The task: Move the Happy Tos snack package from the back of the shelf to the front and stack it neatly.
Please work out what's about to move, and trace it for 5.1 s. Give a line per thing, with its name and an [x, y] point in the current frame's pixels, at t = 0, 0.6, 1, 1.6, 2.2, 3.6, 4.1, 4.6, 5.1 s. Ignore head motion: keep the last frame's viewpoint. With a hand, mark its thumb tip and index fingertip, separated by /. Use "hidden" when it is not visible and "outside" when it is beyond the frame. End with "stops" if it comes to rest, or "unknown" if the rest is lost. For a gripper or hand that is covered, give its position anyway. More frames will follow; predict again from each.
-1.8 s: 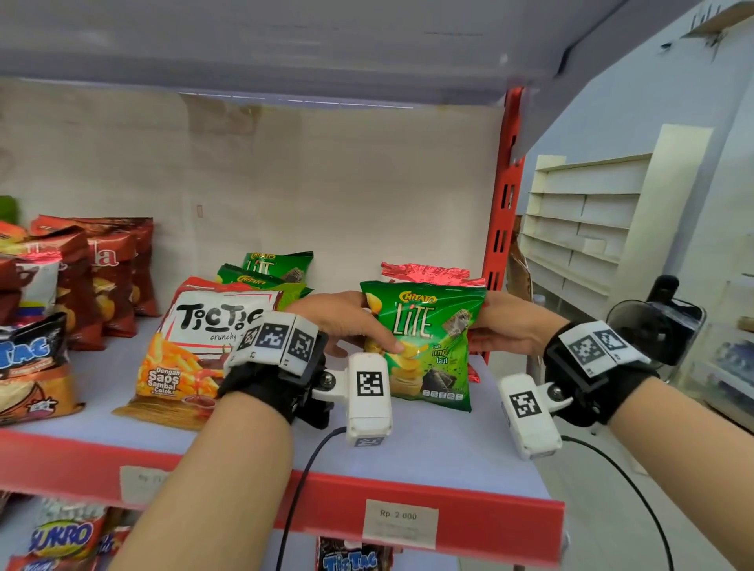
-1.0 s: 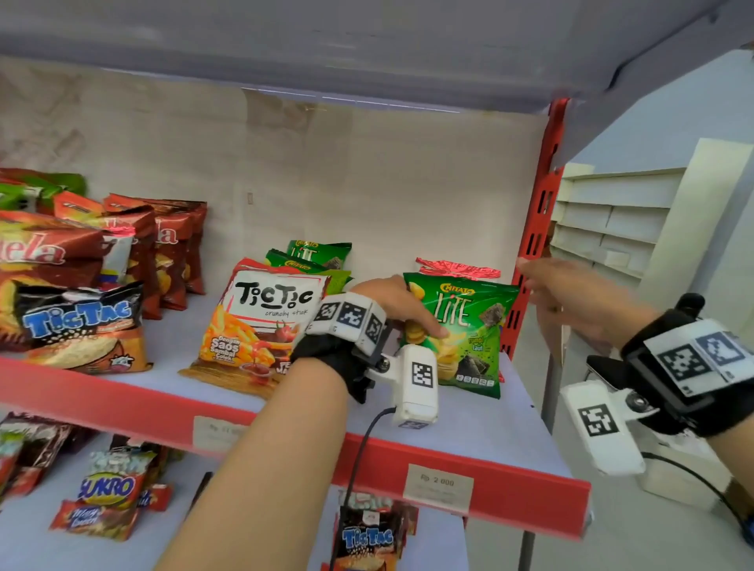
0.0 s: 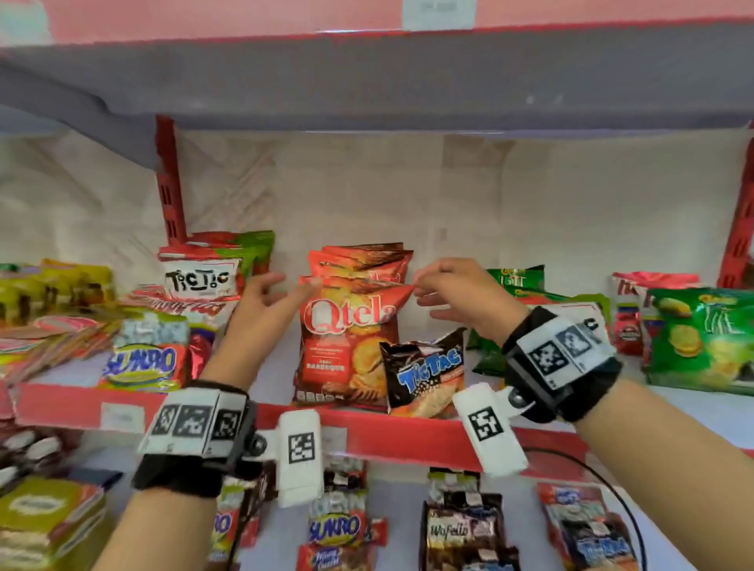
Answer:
green Chitato Lite chip bag: [703, 339] [703, 339] [703, 339] [703, 339] [703, 339] outside outside outside outside
red Happy Tos tortilla chip bag: hidden hidden [410, 308] [423, 309] [474, 235] [735, 236] [703, 273] [719, 314] [684, 297]
left hand: [325, 279]/[291, 277] [343, 336]/[343, 317] [336, 332]/[333, 311] [338, 331]/[331, 309] [347, 323]/[326, 310] [720, 343]/[675, 332] [751, 344]/[723, 342] [736, 349]/[744, 350] outside/[653, 317]
right hand: [413, 277]/[410, 280] [387, 309]/[377, 304] [403, 302]/[396, 298] [414, 316]/[409, 309] [478, 227]/[484, 214] outside [749, 285]/[739, 280] outside/[734, 320] outside/[745, 326]

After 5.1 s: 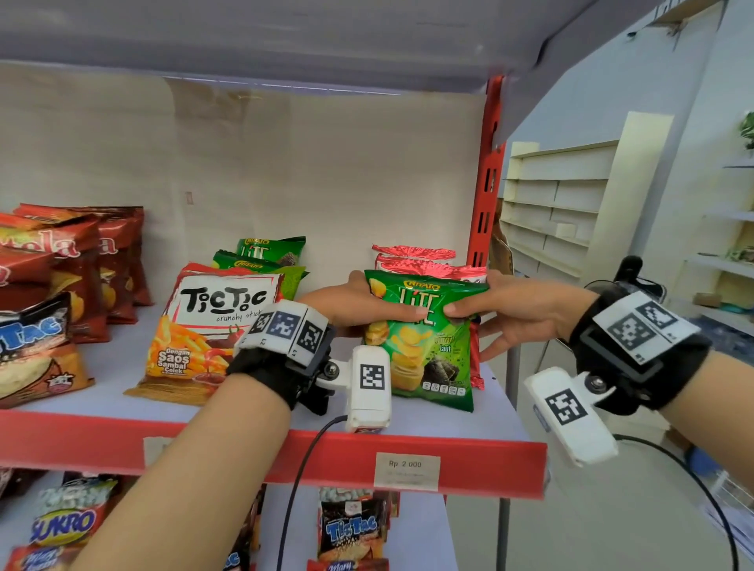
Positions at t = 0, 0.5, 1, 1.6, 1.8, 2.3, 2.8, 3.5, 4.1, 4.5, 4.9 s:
bunch of TicTic crunchy stick bags: [212, 333] [212, 333] [230, 336] [213, 306] [148, 263] outside outside outside outside outside outside
left hand: [432, 322]/[389, 293] [320, 226]/[311, 216] [229, 333]/[195, 300] [211, 299]/[209, 271] [145, 254]/[146, 215] outside outside outside outside outside outside
right hand: [446, 322]/[437, 302] [449, 321]/[440, 302] [447, 321]/[439, 306] [469, 233]/[485, 207] [349, 189]/[339, 180] outside outside outside outside outside outside

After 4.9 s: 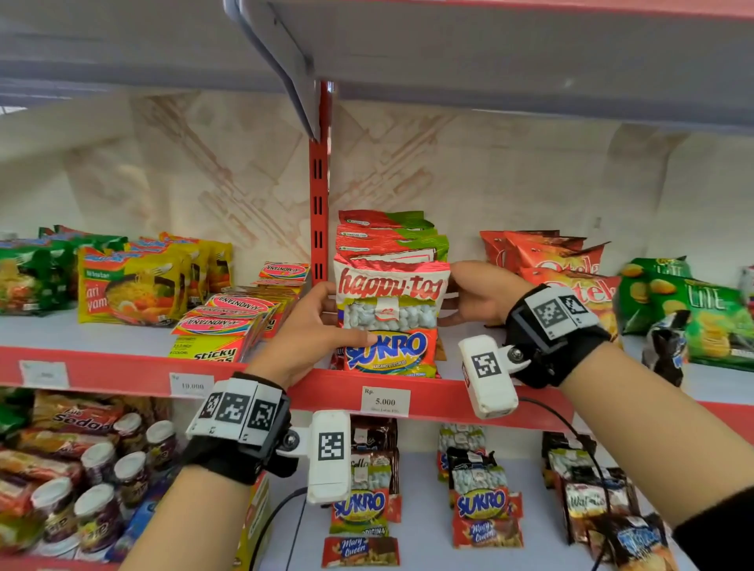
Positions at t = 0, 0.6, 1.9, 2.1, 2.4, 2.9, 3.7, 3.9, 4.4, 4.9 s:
red Happy Tos tortilla chip bag: [391, 290] [392, 290] [593, 260] [698, 280] outside outside outside outside outside outside
left hand: [372, 341]/[358, 297] [373, 334]/[334, 286] [379, 325]/[347, 289] [415, 269]/[403, 260] [728, 270]/[750, 272] outside outside outside outside outside
right hand: [424, 280]/[421, 281] [418, 292]/[413, 285] [603, 257]/[617, 229] [715, 274]/[716, 248] outside outside outside outside outside outside

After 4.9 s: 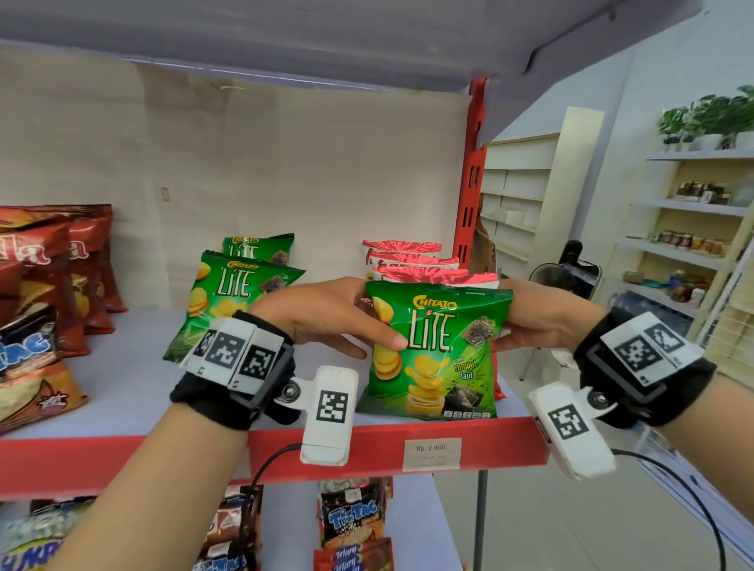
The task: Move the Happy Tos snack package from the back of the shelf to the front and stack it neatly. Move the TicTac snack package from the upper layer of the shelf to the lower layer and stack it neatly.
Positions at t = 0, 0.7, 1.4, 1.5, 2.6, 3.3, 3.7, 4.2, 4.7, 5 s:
green Chitato Lite chip bag: [434, 350] [408, 349] [408, 349] [408, 349] [408, 349] [429, 349] [401, 336] [203, 308] [218, 321] [217, 318]
red Happy Tos tortilla chip bag: [442, 279] [472, 325] stops
black TicTac snack packet: [33, 371] [33, 371] [14, 370] [12, 369] outside outside stops
left hand: [403, 348]/[410, 325] [343, 286]/[342, 259] outside outside outside [347, 287]/[342, 275] [375, 316]/[377, 291] [194, 262]/[204, 285] [212, 301]/[198, 323] [209, 329]/[213, 326]
right hand: [458, 304]/[452, 311] [374, 235]/[369, 237] [1, 372]/[61, 341] outside/[46, 344] [19, 360]/[17, 349] [433, 346]/[508, 314] [412, 336]/[487, 299] [216, 300]/[227, 289] [241, 309]/[242, 310] [246, 307]/[251, 300]

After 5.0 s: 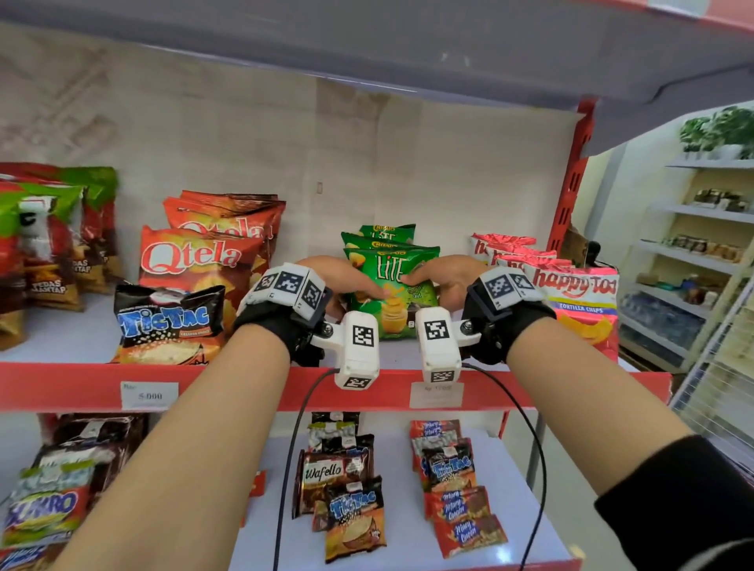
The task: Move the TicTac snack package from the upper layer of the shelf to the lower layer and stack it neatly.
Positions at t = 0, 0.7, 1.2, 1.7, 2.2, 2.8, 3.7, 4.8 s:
black TicTac snack packet: [170, 324] [170, 324] [175, 324] [115, 346] outside [385, 466] [388, 411] [369, 430]
left hand: [390, 299]/[374, 298] [244, 233]/[259, 207] [170, 329]/[132, 317] [103, 310]/[49, 315] outside [295, 472]/[295, 464] [339, 449]/[325, 435] [327, 469]/[325, 452]
right hand: [400, 283]/[401, 278] [401, 275]/[422, 267] [279, 328]/[274, 334] [216, 364]/[231, 321] outside/[292, 566] [382, 475]/[390, 458] [392, 419]/[396, 408] [369, 437]/[370, 421]

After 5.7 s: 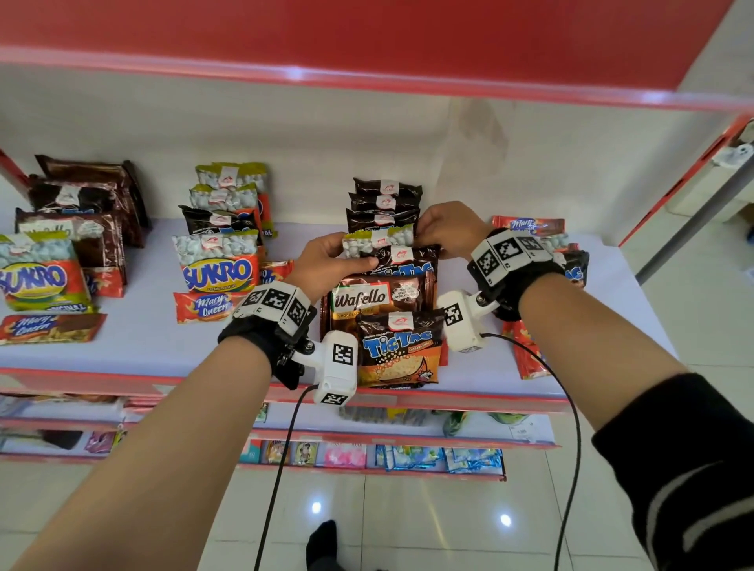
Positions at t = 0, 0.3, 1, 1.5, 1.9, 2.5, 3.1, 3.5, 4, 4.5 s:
black TicTac snack packet: [574, 268] [574, 268] [574, 268] [574, 268] [555, 276] [556, 274] [547, 241] [478, 223] [469, 199] [478, 196]
left hand: [376, 264]/[373, 244] [375, 259]/[372, 238] [365, 230]/[364, 231] [435, 187]/[439, 171] [518, 278]/[490, 264] [541, 285]/[527, 280] [520, 245]/[512, 227] [436, 235]/[424, 222] [380, 244]/[349, 234] [388, 266]/[366, 247]
right hand: [411, 246]/[413, 237] [415, 229]/[423, 236] [411, 262]/[419, 252] [584, 273]/[581, 276] [570, 319]/[584, 309] [565, 322]/[581, 308] [590, 261]/[567, 260] [463, 235]/[471, 208] [454, 210]/[465, 189] [468, 207]/[473, 188]

